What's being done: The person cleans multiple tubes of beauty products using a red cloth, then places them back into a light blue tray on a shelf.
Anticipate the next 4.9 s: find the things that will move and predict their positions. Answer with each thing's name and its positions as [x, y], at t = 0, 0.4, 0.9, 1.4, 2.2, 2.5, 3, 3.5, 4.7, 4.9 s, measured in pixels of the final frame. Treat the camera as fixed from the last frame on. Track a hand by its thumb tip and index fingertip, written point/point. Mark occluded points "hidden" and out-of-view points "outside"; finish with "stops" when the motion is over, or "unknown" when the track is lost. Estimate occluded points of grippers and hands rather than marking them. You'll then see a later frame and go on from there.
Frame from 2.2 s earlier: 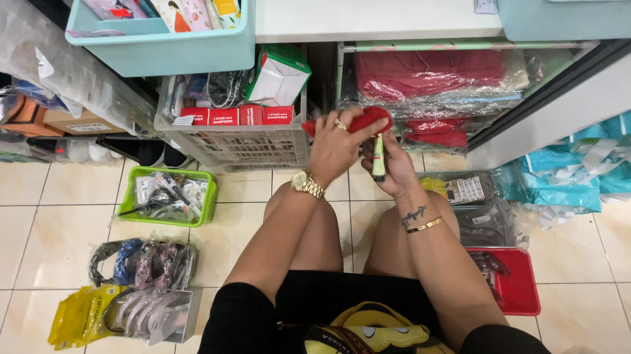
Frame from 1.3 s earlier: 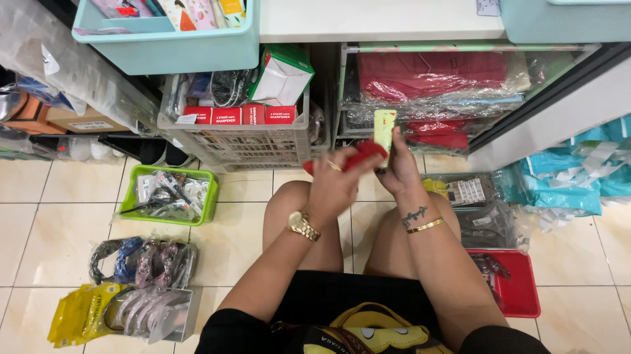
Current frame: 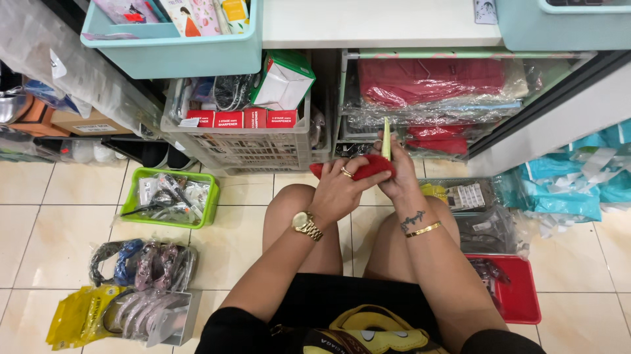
red cloth: [369, 167] [368, 118] [369, 170] [354, 146] [369, 144] [345, 153] [350, 157] [347, 155] [350, 156] [352, 157]
light green tube: [386, 144] [384, 157] [388, 144] [387, 144] [390, 147] [396, 142] [345, 86] outside [232, 13] [232, 13]
left hand: [365, 179]/[385, 173] [365, 132]/[392, 120] [366, 185]/[388, 178] [352, 160]/[373, 144] [369, 158]/[388, 149] [349, 163]/[366, 144] [354, 167]/[368, 155] [351, 167]/[365, 152] [353, 171]/[369, 154] [356, 170]/[372, 155]
right hand: [393, 136]/[380, 134] [388, 136]/[385, 133] [390, 138]/[386, 130] [399, 128]/[380, 131] [402, 128]/[383, 131] [406, 127]/[395, 129] [344, 85]/[355, 69] outside outside outside

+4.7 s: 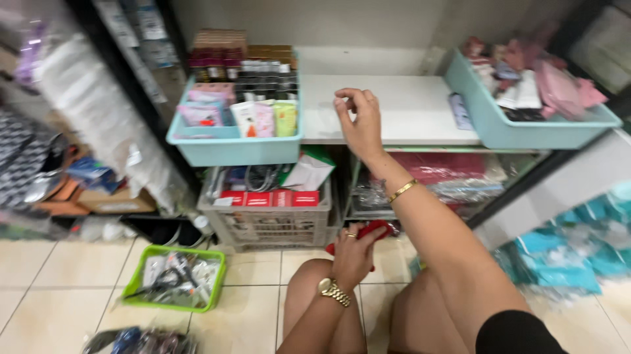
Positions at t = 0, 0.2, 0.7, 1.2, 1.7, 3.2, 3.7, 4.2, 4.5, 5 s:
red cloth: [369, 231] [371, 231] [372, 230] [373, 231] [371, 230] [381, 215] [381, 201] [379, 237] [376, 232] [386, 202]
lavender tube: [459, 111] [459, 111] [454, 101] [431, 120] [429, 110] [395, 222] [391, 227] [395, 214] [398, 215] [393, 230]
left hand: [372, 244]/[386, 229] [375, 244]/[389, 229] [371, 242]/[385, 227] [370, 244]/[386, 227] [374, 241]/[385, 228] [382, 229]/[398, 220] [385, 216]/[399, 204] [377, 249]/[394, 247] [374, 247]/[392, 236] [385, 214]/[406, 205]
right hand: [337, 98]/[338, 93] [403, 99]/[401, 97] [453, 122]/[456, 109] [439, 105]/[442, 101] [417, 129]/[427, 134] [435, 221]/[392, 218] [432, 223]/[389, 221] [430, 219]/[393, 218] [402, 222]/[397, 214] [395, 225]/[390, 221]

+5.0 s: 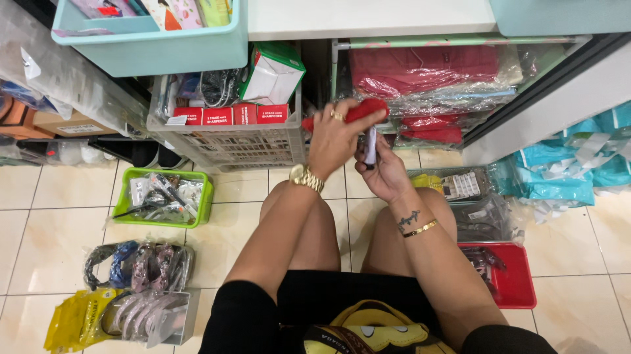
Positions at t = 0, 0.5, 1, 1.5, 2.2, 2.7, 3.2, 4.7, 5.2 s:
red cloth: [361, 111] [354, 154] [358, 139] [364, 139] [361, 149] [366, 136] [336, 140] [360, 158] [359, 121]
lavender tube: [371, 144] [376, 129] [377, 123] [381, 122] [383, 130] [381, 141] [384, 132] [378, 131] [379, 144]
left hand: [360, 126]/[384, 114] [352, 170]/[369, 167] [358, 154]/[377, 145] [364, 152]/[385, 143] [360, 162]/[380, 154] [366, 151]/[388, 142] [337, 161]/[357, 147] [358, 172]/[377, 165] [357, 136]/[383, 124]
right hand: [376, 138]/[369, 133] [387, 129]/[365, 133] [392, 126]/[371, 133] [394, 128]/[373, 134] [393, 127]/[374, 130] [388, 127]/[375, 135] [398, 124]/[384, 120] [390, 128]/[371, 125] [388, 126]/[376, 134]

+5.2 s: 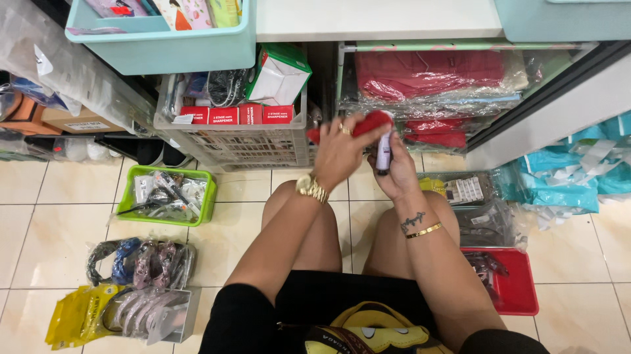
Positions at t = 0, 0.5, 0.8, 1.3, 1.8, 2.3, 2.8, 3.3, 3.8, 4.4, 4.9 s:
red cloth: [365, 124] [356, 119] [356, 120] [372, 138] [353, 159] [367, 142] [370, 156] [364, 160] [369, 114] [355, 171] [358, 175]
lavender tube: [384, 148] [373, 146] [383, 139] [381, 124] [387, 137] [382, 148] [388, 134] [387, 131] [385, 142] [391, 135] [343, 95]
left hand: [362, 139]/[389, 128] [357, 140]/[379, 119] [358, 137]/[379, 119] [370, 154]/[392, 144] [350, 175]/[366, 173] [367, 154]/[387, 145] [368, 173]/[384, 168] [360, 172]/[378, 163] [365, 125]/[391, 111] [359, 182]/[372, 178] [364, 185]/[376, 182]
right hand: [393, 129]/[382, 138] [386, 134]/[383, 125] [396, 134]/[390, 124] [425, 134]/[390, 124] [397, 132]/[390, 126] [392, 134]/[384, 130] [394, 135]/[384, 125] [402, 128]/[377, 127] [398, 130]/[389, 129] [403, 128]/[397, 116] [340, 99]/[358, 75]

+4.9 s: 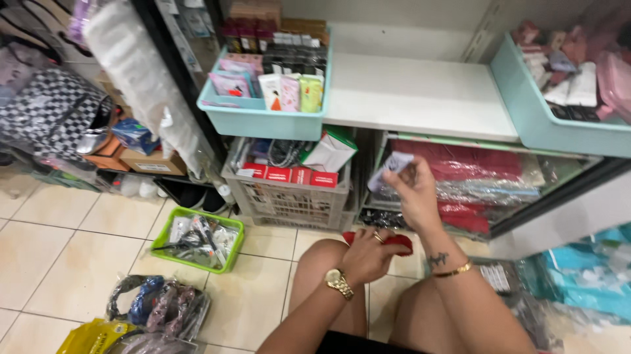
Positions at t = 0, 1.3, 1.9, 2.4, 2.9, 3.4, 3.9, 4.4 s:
lavender tube: [388, 171] [297, 97] stops
right hand: [384, 174]/[401, 158] [300, 99]/[298, 91] [323, 107]/[336, 90] [426, 120]/[431, 120] [559, 75]/[568, 68] [556, 84]/[560, 62] [573, 77]/[557, 70] [581, 78]/[562, 63]

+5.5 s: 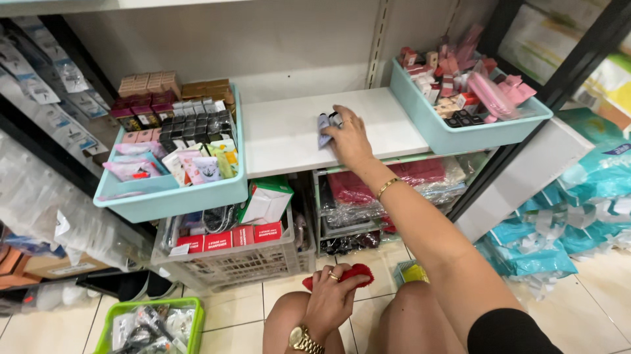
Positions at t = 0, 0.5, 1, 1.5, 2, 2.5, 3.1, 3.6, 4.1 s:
red cloth: [350, 275] [350, 273] [341, 266] [341, 265] [334, 226] [337, 270] [330, 227] [334, 268] [345, 258]
lavender tube: [323, 131] [318, 119] [359, 187] [350, 230] [351, 249] [352, 238] [350, 249] [357, 242] [358, 239]
white tube with black cap: [336, 121] [337, 134] [338, 152] stops
left hand: [352, 288]/[369, 278] [350, 287]/[368, 275] [343, 276]/[356, 262] [346, 279]/[358, 260] [338, 242]/[353, 224] [337, 286]/[354, 278] [330, 241]/[349, 226] [335, 284]/[351, 276] [346, 271]/[361, 264]
right hand: [327, 143]/[322, 132] [323, 116]/[320, 112] [366, 176]/[353, 176] [358, 237]/[351, 229] [360, 238]/[349, 239] [361, 237]/[353, 236] [358, 240]/[354, 240] [363, 236]/[358, 236] [363, 239]/[348, 234]

